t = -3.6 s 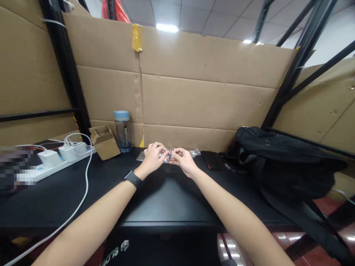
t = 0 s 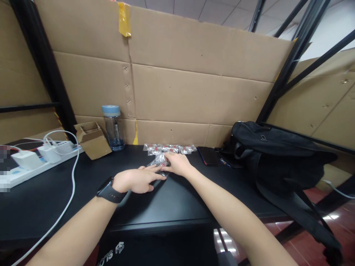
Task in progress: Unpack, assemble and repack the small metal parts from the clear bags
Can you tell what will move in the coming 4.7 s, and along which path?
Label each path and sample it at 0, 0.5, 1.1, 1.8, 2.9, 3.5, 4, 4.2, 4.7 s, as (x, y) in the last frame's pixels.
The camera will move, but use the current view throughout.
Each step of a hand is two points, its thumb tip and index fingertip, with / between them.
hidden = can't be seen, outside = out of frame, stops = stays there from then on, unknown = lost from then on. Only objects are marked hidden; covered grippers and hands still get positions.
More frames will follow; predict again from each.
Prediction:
small clear parts bag: (161, 167) (159, 168) (160, 165) (159, 166) (177, 157) stops
left hand: (151, 189)/(167, 178) (147, 184)/(159, 183) (153, 169)/(153, 170) (152, 169)/(149, 169) (145, 175)/(148, 166) (135, 188)/(139, 176) stops
right hand: (161, 170)/(167, 161) (162, 166)/(165, 164) (165, 168)/(165, 168) (164, 173)/(157, 166) (180, 168)/(180, 159) (205, 188)/(205, 176) (206, 189)/(205, 178) (207, 180)/(211, 166) unknown

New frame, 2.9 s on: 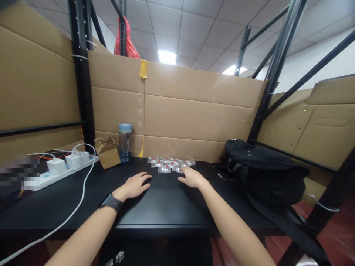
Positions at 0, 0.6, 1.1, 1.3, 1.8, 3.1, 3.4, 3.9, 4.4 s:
left hand: (149, 184)/(151, 176) (140, 194)/(144, 185) stops
right hand: (180, 179)/(180, 171) (202, 198)/(202, 188) (203, 199)/(203, 189) (204, 191)/(209, 178) unknown

